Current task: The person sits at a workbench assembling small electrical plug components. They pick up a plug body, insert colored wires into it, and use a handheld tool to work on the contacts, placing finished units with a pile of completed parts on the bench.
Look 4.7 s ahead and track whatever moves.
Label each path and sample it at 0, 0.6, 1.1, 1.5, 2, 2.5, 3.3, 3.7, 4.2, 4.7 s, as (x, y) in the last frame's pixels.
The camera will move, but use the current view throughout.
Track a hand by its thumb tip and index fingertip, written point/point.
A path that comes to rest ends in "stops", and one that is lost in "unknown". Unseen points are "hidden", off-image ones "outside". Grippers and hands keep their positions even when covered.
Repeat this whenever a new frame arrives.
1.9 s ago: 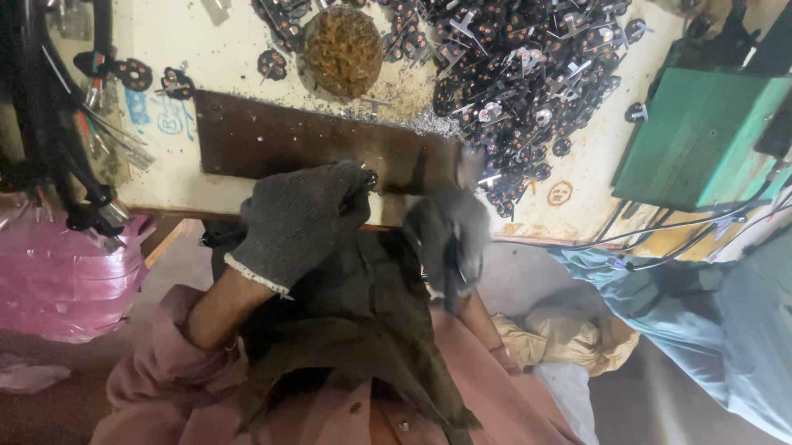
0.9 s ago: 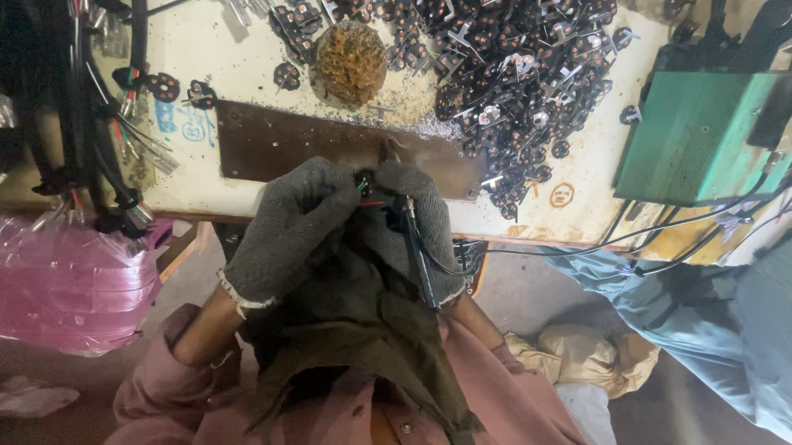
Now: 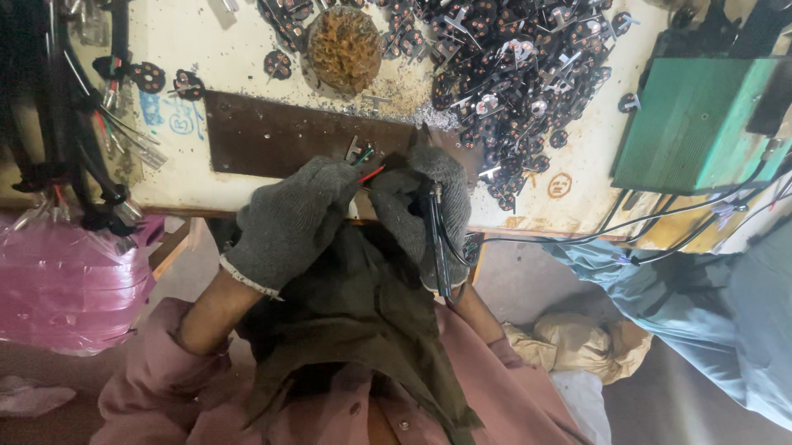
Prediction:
soldering iron with dark blue handle: (436, 222) (450, 223) (440, 219) (455, 222) (415, 217) (417, 214) (418, 208) (429, 248) (430, 246) (416, 251)
black cable with colored wires and round plug: (364, 168) (364, 174) (367, 172) (263, 54) (358, 192) (366, 178) stops
left hand: (345, 199)/(358, 169) (354, 200)/(359, 181) (354, 198)/(349, 192) (303, 105)/(296, 99) (352, 218)/(350, 207) (355, 184)/(353, 170) (358, 184)/(355, 180) (362, 187)/(356, 178) (364, 189)/(363, 172) (365, 194)/(359, 179)
right hand: (388, 194)/(392, 185) (388, 193)/(396, 178) (387, 198)/(390, 180) (405, 195)/(409, 170) (378, 200)/(400, 171) (394, 183)/(396, 161) (405, 181)/(397, 156) (400, 229)/(402, 205) (399, 237)/(407, 217) (392, 229)/(397, 219)

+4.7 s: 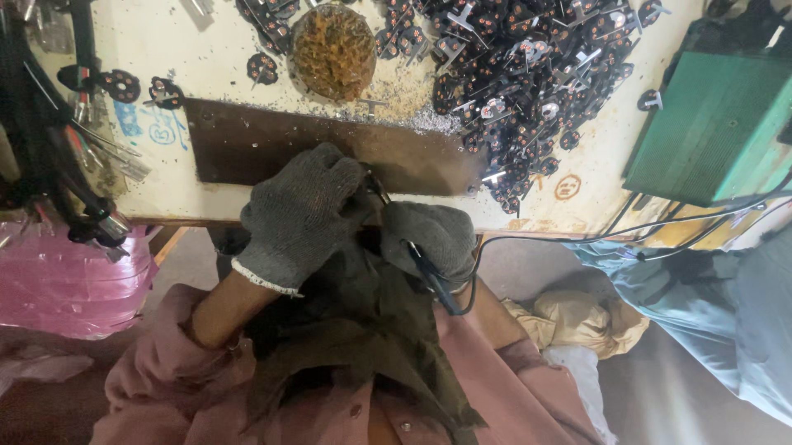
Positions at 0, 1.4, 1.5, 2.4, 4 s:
soldering iron with dark blue handle: (415, 252) (449, 226) (467, 237) (449, 219) (452, 205)
black cable with colored wires and round plug: (366, 174) (325, 169) (326, 167) (329, 168) hidden
round black plug body: hidden (442, 145) (440, 149) (409, 82) (409, 82)
left hand: (362, 194)/(355, 179) (324, 184)/(316, 179) (324, 183)/(317, 177) (327, 182)/(319, 179) outside
right hand: (390, 228)/(395, 221) (416, 181)/(423, 163) (426, 181)/(444, 166) (409, 182)/(430, 158) (414, 158)/(446, 148)

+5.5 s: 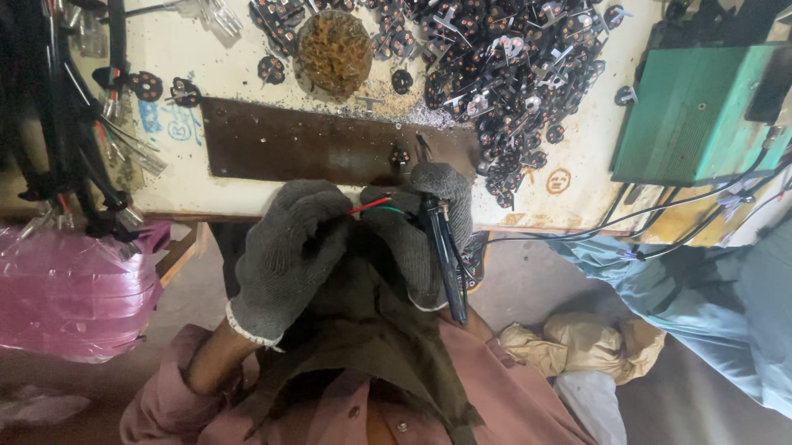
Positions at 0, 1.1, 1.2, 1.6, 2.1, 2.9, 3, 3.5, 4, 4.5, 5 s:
soldering iron with dark blue handle: (438, 235) (428, 244) (431, 245) (421, 248) (447, 228) (432, 211) (455, 218) (456, 236) (433, 245) stops
black cable with colored wires: (359, 209) (331, 211) (347, 214) (341, 205) (362, 217) (333, 173) (343, 173) (361, 173) (367, 177) (370, 176) (371, 172)
round black plug body with metal tab: (400, 157) (400, 157) (400, 157) (400, 157) (400, 157) (395, 142) (382, 141) (382, 141) (373, 146) (376, 137) (378, 138)
left hand: (338, 224)/(336, 202) (323, 204)/(322, 191) (329, 212)/(330, 196) (328, 207)/(328, 190) (349, 228)/(350, 212) (323, 175)/(313, 164) (334, 181)/(327, 168) (357, 189)/(352, 173) (364, 199)/(355, 175) (369, 190)/(366, 165) (371, 181)/(366, 163)
right hand: (367, 217)/(373, 195) (367, 243)/(369, 221) (364, 240)/(365, 220) (364, 240)/(375, 217) (385, 215)/(400, 198) (382, 187)/(409, 154) (401, 183)/(413, 160) (412, 205)/(426, 185) (406, 231)/(411, 212) (399, 227)/(404, 207) (409, 223)/(413, 206)

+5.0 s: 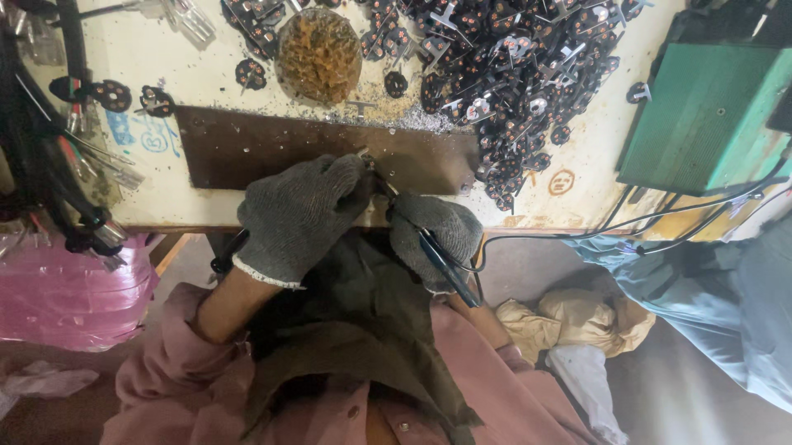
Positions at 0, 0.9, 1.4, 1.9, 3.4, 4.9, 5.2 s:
soldering iron with dark blue handle: (427, 241) (418, 243) (461, 237) (422, 238) (426, 218) (406, 225) (403, 225)
black cable with colored wires: (364, 173) (364, 172) (354, 179) (334, 181) (343, 178) (355, 202) (362, 188)
round black plug body with metal tab: (366, 162) (364, 155) (362, 180) (351, 174) (326, 170) hidden hidden
left hand: (364, 182)/(359, 164) (362, 192)/(356, 170) (360, 195)/(353, 180) (355, 177)/(336, 175) (345, 203)/(343, 189) (333, 213)/(341, 192) (351, 209)/(347, 189)
right hand: (405, 221)/(409, 202) (388, 222)/(398, 206) (433, 201)/(434, 200) (380, 200)/(387, 185) (381, 200)/(372, 185) (373, 195)/(378, 175) (379, 197)/(383, 174)

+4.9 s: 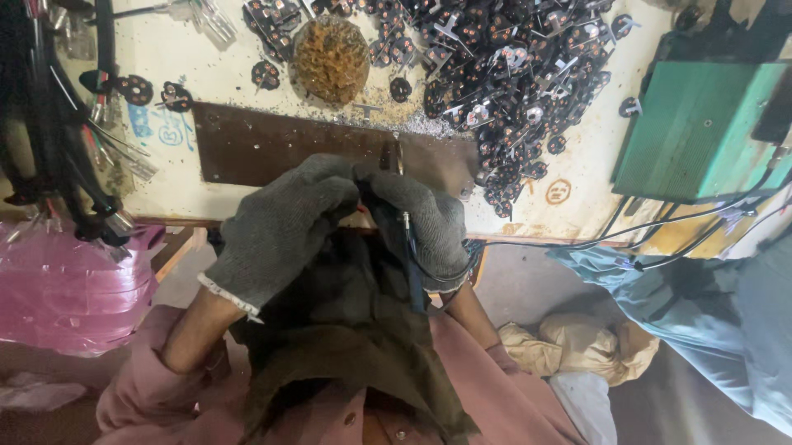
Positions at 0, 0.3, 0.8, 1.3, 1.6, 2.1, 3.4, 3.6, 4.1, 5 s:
soldering iron with dark blue handle: (407, 229) (405, 229) (410, 222) (423, 253) (405, 262) (411, 260) (415, 258) (413, 259) (411, 260) (423, 228)
black cable with colored wires: (359, 205) (366, 192) (364, 187) (363, 184) (362, 186) (363, 183) (362, 184) (360, 184) (362, 185) (300, 179)
round black plug body with metal tab: hidden hidden hidden (365, 179) (366, 180) (367, 178) (365, 180) (364, 181) (365, 180) (327, 162)
left hand: (337, 215)/(346, 195) (355, 211)/(351, 191) (353, 201)/(348, 185) (355, 195)/(347, 182) (357, 204)/(355, 189) (355, 196)/(347, 192) (354, 196)/(349, 185) (353, 198)/(348, 187) (356, 200)/(352, 186) (313, 166)/(312, 172)
right hand: (376, 200)/(382, 179) (382, 202)/(386, 179) (402, 185)/(380, 174) (391, 241)/(397, 217) (374, 253)/(386, 231) (382, 242)/(390, 226) (384, 239)/(392, 225) (384, 241)/(390, 228) (387, 239)/(398, 228) (408, 192)/(405, 183)

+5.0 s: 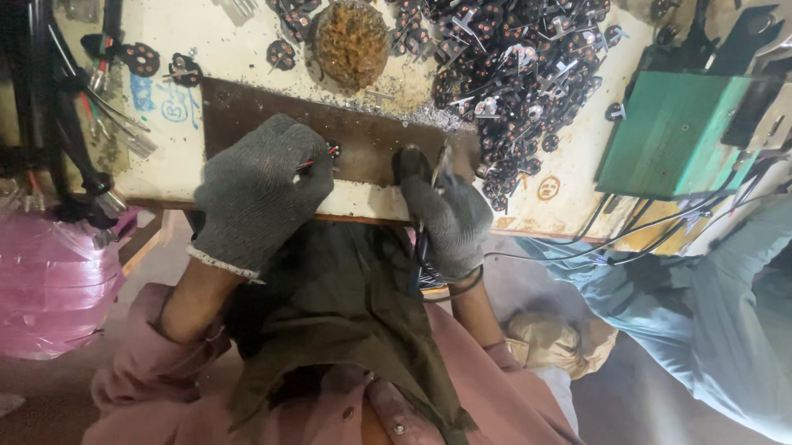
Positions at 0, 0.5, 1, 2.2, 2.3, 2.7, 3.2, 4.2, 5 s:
soldering iron with dark blue handle: (424, 220) (391, 226) (446, 211) (415, 211) (440, 216) (444, 214) (449, 211) (434, 231) (434, 237)
black cable with colored wires: (304, 166) (303, 168) (297, 166) (341, 184) (326, 191) hidden hidden hidden hidden
round black plug body with metal tab: (332, 150) (332, 153) (329, 152) (372, 176) (364, 180) hidden hidden hidden hidden
round black plug body with metal tab: (408, 159) (409, 160) (409, 160) (395, 141) stops
black cable with colored wires: hidden hidden hidden hidden hidden hidden hidden (340, 201) (349, 216)
left hand: (318, 154)/(317, 159) (318, 153)/(321, 157) (311, 154)/(312, 157) (326, 200)/(326, 173) (305, 208)/(304, 179) (488, 191)/(525, 111) (187, 121)/(186, 100) (327, 212)/(330, 196) (332, 222)/(344, 194)
right hand: (410, 184)/(409, 175) (401, 193)/(394, 164) (425, 180)/(436, 156) (399, 174)/(402, 141) (402, 172)/(423, 141) (412, 176)/(422, 164) (425, 166)/(429, 164) (375, 202)/(393, 195) (365, 218)/(373, 203)

